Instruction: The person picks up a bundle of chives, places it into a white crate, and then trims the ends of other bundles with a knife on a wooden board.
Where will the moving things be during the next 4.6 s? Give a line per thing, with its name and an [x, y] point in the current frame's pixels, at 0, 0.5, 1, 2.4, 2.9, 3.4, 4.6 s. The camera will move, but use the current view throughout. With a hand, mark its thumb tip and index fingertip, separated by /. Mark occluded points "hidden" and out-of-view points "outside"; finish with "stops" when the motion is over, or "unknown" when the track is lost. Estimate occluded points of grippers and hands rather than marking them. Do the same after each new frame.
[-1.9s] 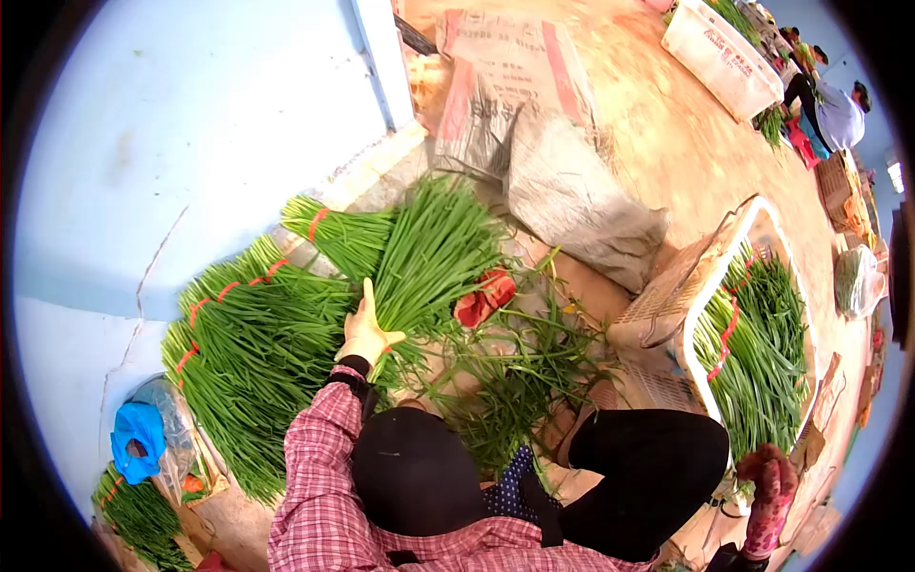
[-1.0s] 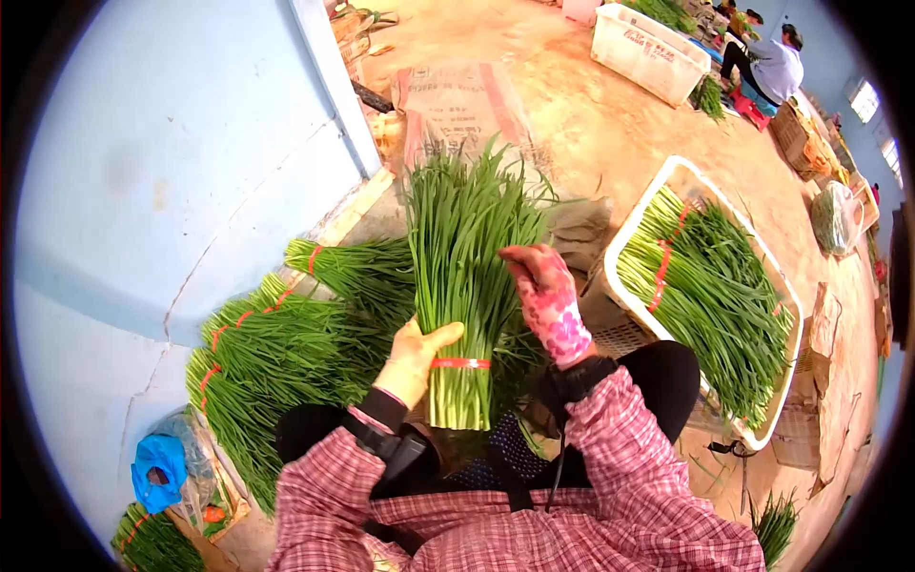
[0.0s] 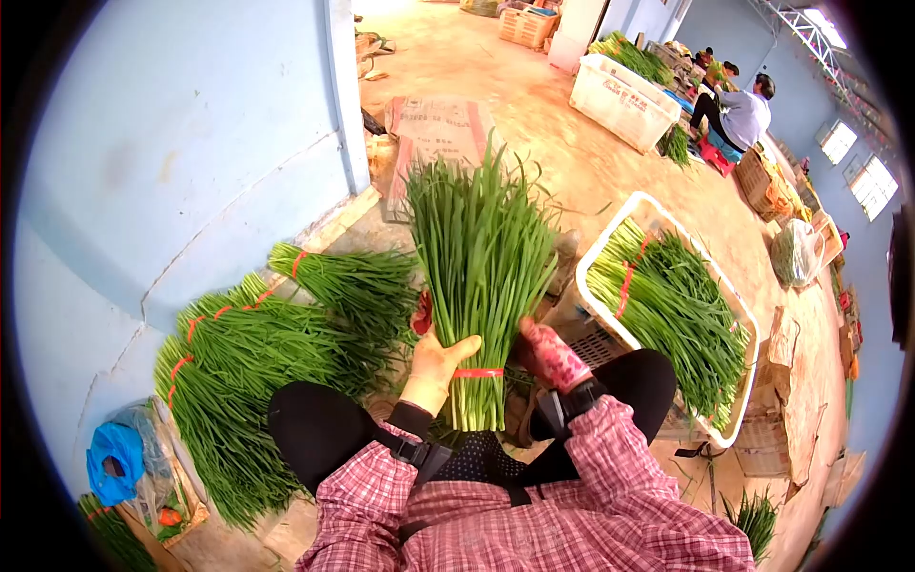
chive bundle with red tie: [479, 286] [456, 271] [455, 262] [444, 311] [431, 322] [431, 313] [454, 327]
left hand: [477, 341]/[459, 313] [464, 334]/[450, 304] [442, 330]/[448, 319] [415, 268]/[411, 235] [428, 277]/[400, 233] [434, 276]/[381, 219] [458, 301]/[440, 250]
right hand: [521, 320]/[497, 326] [485, 296]/[476, 292] [479, 298]/[472, 290] [433, 266]/[426, 243] [427, 257]/[441, 245] [453, 253]/[458, 241] [501, 170]/[500, 158]

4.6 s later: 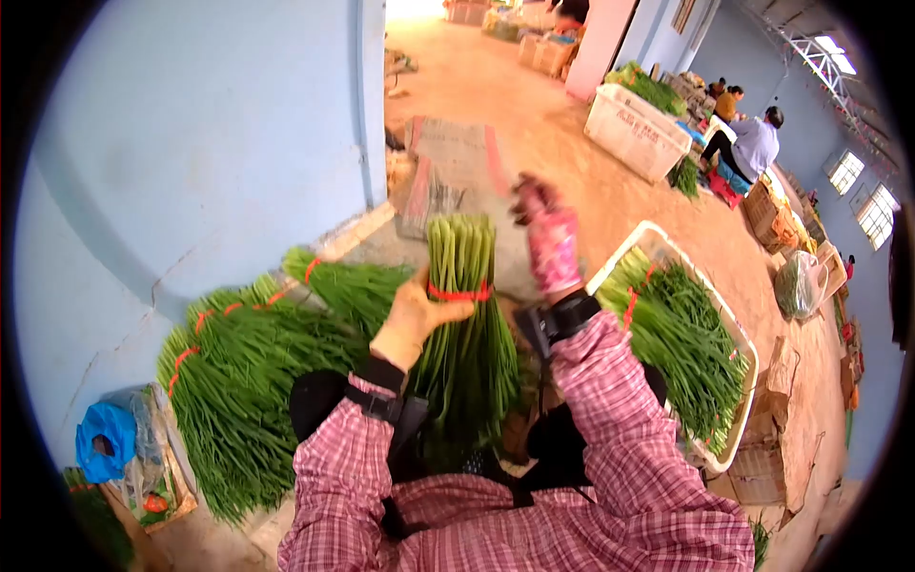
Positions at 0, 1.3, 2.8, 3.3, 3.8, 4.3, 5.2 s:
chive bundle with red tie: [466, 336] [447, 282] [656, 305] [657, 305] [664, 300] [661, 293] [661, 293]
left hand: [472, 311]/[457, 262] [470, 290]/[448, 243] [616, 296]/[622, 279] [590, 290]/[597, 271] [603, 299]/[611, 277] [492, 253]/[492, 228] [304, 312]/[299, 304]
right hand: [521, 191]/[519, 180] [472, 272]/[477, 241] [662, 276]/[663, 271] [658, 280]/[657, 277] [670, 320]/[682, 291] [682, 319]/[690, 300] [535, 309]/[535, 304]

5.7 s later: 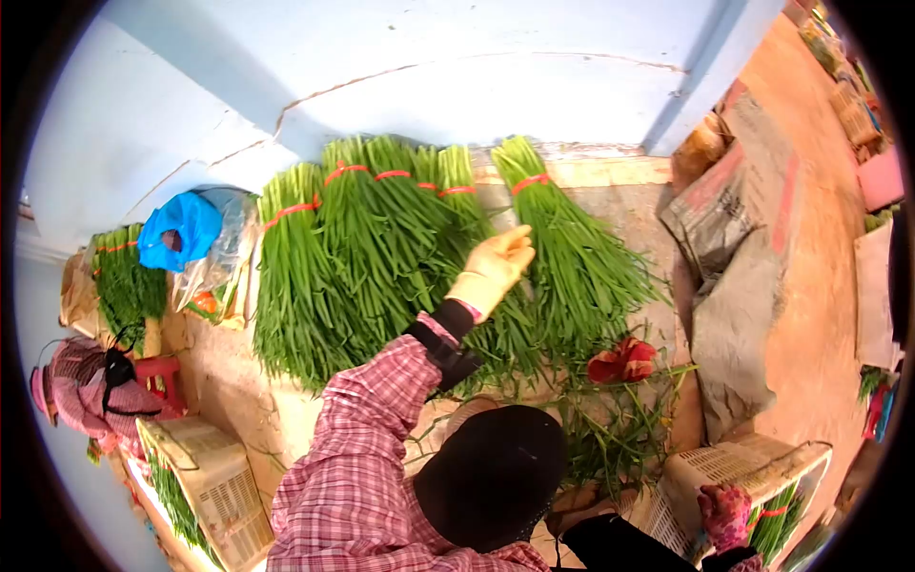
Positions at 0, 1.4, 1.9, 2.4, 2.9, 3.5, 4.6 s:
chive bundle with red tie: [565, 240] [608, 242] [833, 352] [708, 448] [713, 456] [739, 452] [704, 435]
left hand: [530, 256]/[529, 233] [588, 184]/[579, 170] [800, 396]/[833, 284] outside [663, 515]/[691, 483] [646, 501]/[668, 472] [669, 478]/[682, 463]
right hand: [700, 502]/[706, 492] [707, 499]/[715, 487] [735, 487]/[695, 484] [662, 553]/[659, 530] [690, 540]/[722, 497] [811, 501]/[821, 480] unknown

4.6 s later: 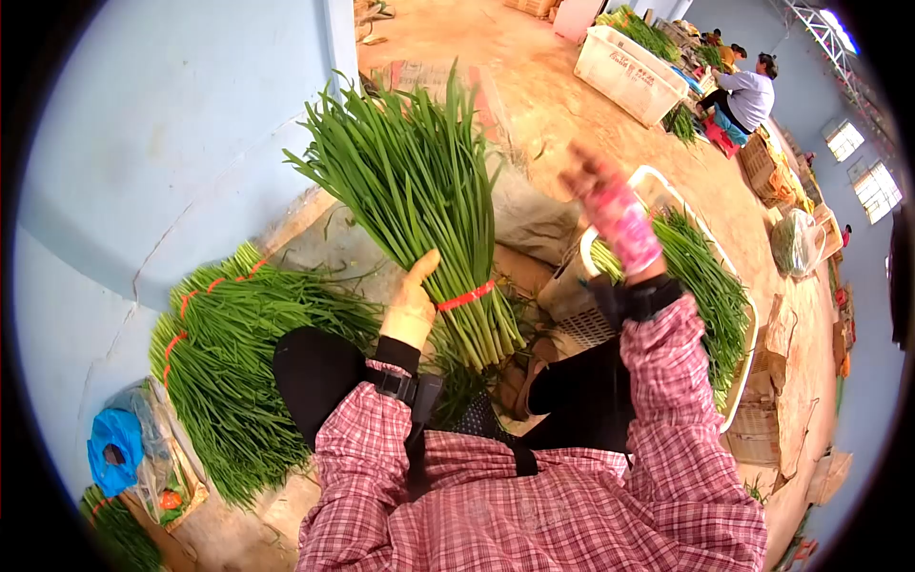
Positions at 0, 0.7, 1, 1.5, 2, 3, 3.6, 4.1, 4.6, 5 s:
chive bundle with red tie: [429, 222] [485, 234] [455, 233] [458, 230] [454, 233] [412, 235] [472, 178] [676, 199] [659, 222] [654, 225]
left hand: [431, 252]/[443, 246] [420, 250]/[437, 253] [437, 262]/[475, 265] [457, 260]/[466, 255] [443, 252]/[458, 253] [394, 232]/[423, 230] [476, 261]/[480, 248] [504, 250]/[508, 228] [520, 249]/[521, 233] [528, 250]/[528, 237]
right hand: [557, 182]/[570, 143] [514, 256]/[485, 263] [497, 278]/[488, 275] [502, 218]/[496, 193] [503, 223]/[498, 208] [527, 315]/[523, 310] [504, 276]/[496, 265] [688, 227]/[663, 222] [670, 237]/[656, 233] [657, 241]/[644, 241]

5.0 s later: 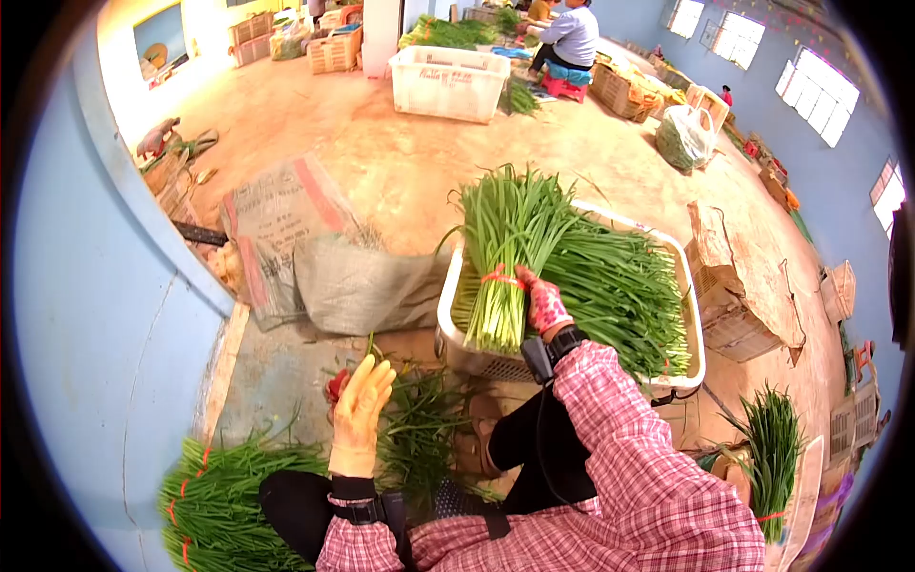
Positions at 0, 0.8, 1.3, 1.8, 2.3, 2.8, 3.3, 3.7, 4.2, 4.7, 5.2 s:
chive bundle with red tie: [509, 250] [508, 247] [508, 248] [454, 245] [293, 373] [339, 361] [331, 386] [293, 420] [282, 408] [271, 405] [271, 401]
left hand: [369, 387]/[372, 361] [377, 385]/[381, 361] [383, 379]/[385, 357] [354, 383]/[368, 352] [299, 386]/[322, 374] [338, 372]/[316, 351] [315, 397]/[356, 383] [291, 411]/[317, 390] [289, 414]/[315, 390] [275, 421]/[300, 389] [279, 421]/[302, 388]
right hand: [520, 266]/[507, 272] [519, 252]/[511, 261] [518, 256]/[510, 267] [478, 263]/[472, 276] [425, 379]/[420, 354] [430, 404]/[431, 388] [462, 421]/[453, 407] [432, 452]/[418, 448] [420, 438]/[415, 432] [424, 448]/[395, 443] [425, 453]/[423, 449]

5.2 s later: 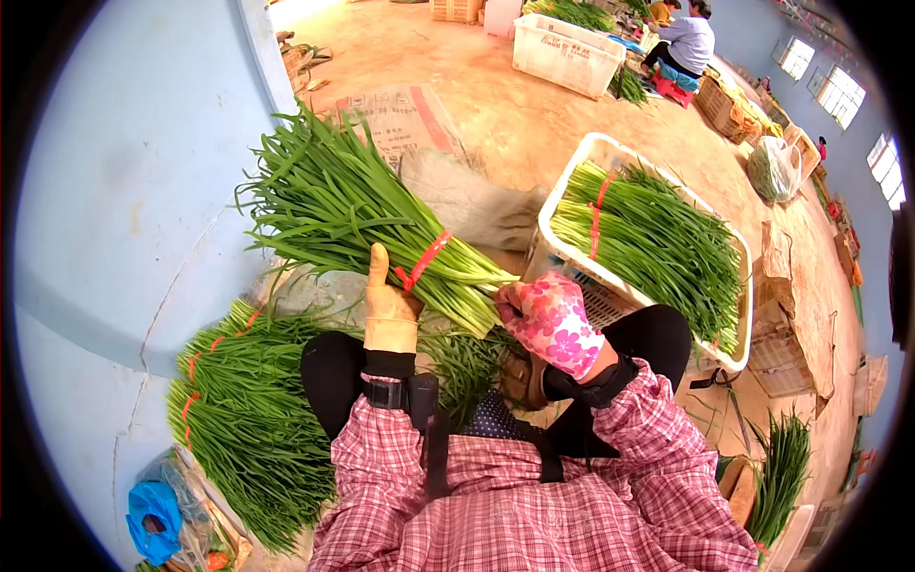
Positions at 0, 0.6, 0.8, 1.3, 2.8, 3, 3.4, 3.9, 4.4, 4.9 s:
chive bundle with red tie: [375, 222] [353, 227] [352, 238] [330, 228] [447, 200] [454, 196] [452, 198] [470, 216] [476, 223] [450, 214]
left hand: [371, 246]/[400, 233] [334, 247]/[367, 225] [332, 247]/[365, 226] [364, 250]/[383, 233] [479, 303]/[478, 283] [489, 290]/[482, 270] [479, 300]/[474, 281] [489, 304]/[475, 287] [483, 299]/[479, 290] [475, 280]/[468, 258]
right hand: [506, 308]/[505, 303] [485, 297]/[490, 291] [517, 318]/[516, 310] [499, 302]/[494, 288] [418, 105]/[422, 101] [430, 101]/[434, 103] [473, 247]/[435, 224] [435, 46]/[446, 42] [423, 17]/[404, 21] [497, 199]/[484, 186]

